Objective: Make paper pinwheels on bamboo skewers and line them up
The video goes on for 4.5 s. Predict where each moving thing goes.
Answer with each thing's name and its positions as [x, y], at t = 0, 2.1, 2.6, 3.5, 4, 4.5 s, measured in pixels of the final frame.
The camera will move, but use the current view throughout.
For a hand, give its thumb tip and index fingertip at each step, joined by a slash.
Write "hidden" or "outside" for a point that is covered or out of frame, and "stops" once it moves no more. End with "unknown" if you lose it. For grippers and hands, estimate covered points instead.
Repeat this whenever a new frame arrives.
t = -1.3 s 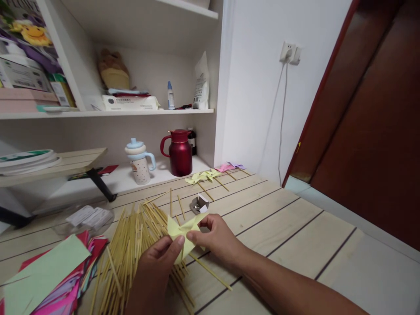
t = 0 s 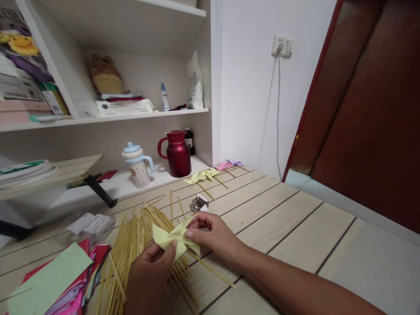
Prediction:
yellow paper pinwheel: [177, 238] hidden hidden [147, 232] [156, 234] [151, 235]
right hand: [185, 237]/[190, 234] [203, 242]/[197, 245] [199, 239]/[195, 239] [207, 249]/[201, 254] [203, 245]/[197, 245] [199, 250]/[192, 250]

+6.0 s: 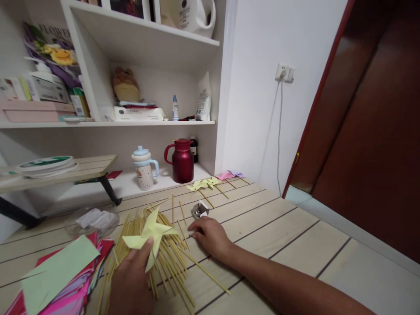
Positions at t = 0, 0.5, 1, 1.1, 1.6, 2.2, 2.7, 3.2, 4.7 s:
yellow paper pinwheel: [152, 235] [153, 231] [154, 226] [154, 225] [164, 221] [162, 223] [163, 223] [164, 223] hidden
right hand: [194, 236]/[189, 232] [195, 237]/[188, 238] [188, 257]/[185, 256] [185, 259]/[183, 259] [179, 262]/[175, 261] [175, 268]/[168, 262] [175, 267]/[174, 274] [174, 267]/[168, 270] [203, 248]/[198, 249]

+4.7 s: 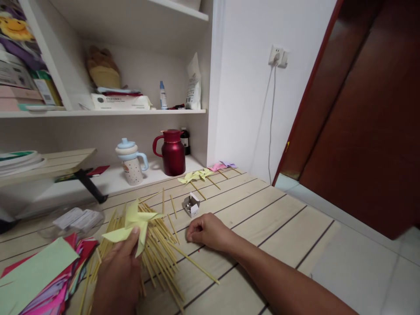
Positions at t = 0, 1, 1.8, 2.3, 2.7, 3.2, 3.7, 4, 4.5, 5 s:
yellow paper pinwheel: hidden hidden [145, 225] [145, 225] [146, 225] [147, 228] [152, 227] [157, 229] [163, 230] [166, 231]
right hand: [192, 241]/[187, 243] [189, 276]/[188, 268] [194, 277]/[188, 284] [193, 266]/[184, 271] [190, 279]/[184, 274] [188, 274]/[186, 282] [168, 235]/[166, 237] [170, 235]/[169, 236] [173, 231]/[172, 234] [175, 231]/[174, 233]

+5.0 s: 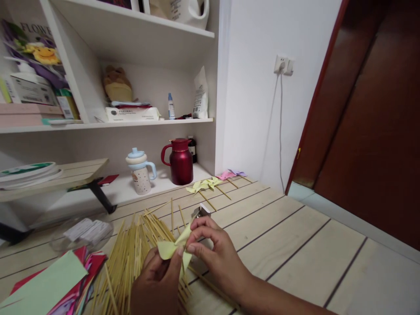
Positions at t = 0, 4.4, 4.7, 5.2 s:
yellow paper pinwheel: [178, 247] hidden [159, 236] [160, 235]
right hand: [188, 247]/[188, 249] [202, 244]/[196, 240] outside [198, 294]/[205, 293]

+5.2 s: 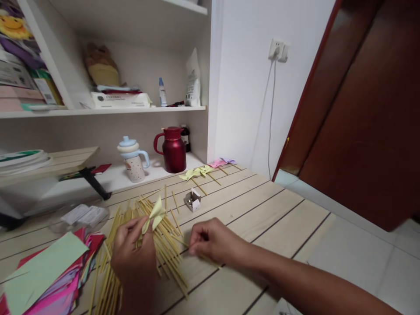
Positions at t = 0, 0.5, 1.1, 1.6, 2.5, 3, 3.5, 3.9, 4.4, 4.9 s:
yellow paper pinwheel: [154, 216] [164, 217] [166, 217] [167, 218] [181, 220] [166, 215] [171, 220] [168, 220] stops
left hand: [150, 221]/[149, 216] [160, 219]/[158, 221] [168, 218]/[166, 219] [170, 221]/[168, 221] [183, 222]/[179, 223] [169, 215]/[168, 219] [174, 221]/[172, 222] [170, 221]/[169, 224] stops
right hand: [187, 260]/[193, 259] [200, 231]/[200, 239] [184, 187]/[178, 187] [176, 213]/[181, 216] [178, 217]/[178, 200] [203, 225]/[202, 226] [204, 244]/[196, 238] [206, 242]/[197, 244] [203, 236]/[195, 234] [201, 239]/[195, 241]

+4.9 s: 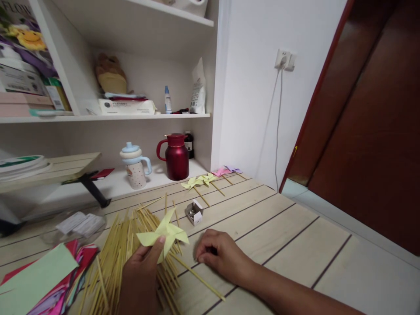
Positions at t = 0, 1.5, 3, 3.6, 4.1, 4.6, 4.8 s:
small metal thumbtack: hidden hidden [202, 239] [203, 237] [204, 235] [205, 229] [206, 230]
right hand: [202, 259]/[196, 261] [206, 241]/[209, 240] [204, 249]/[201, 233] [203, 235]/[201, 232] [204, 237]/[203, 229] [205, 233]/[206, 227] [205, 230]/[206, 227]

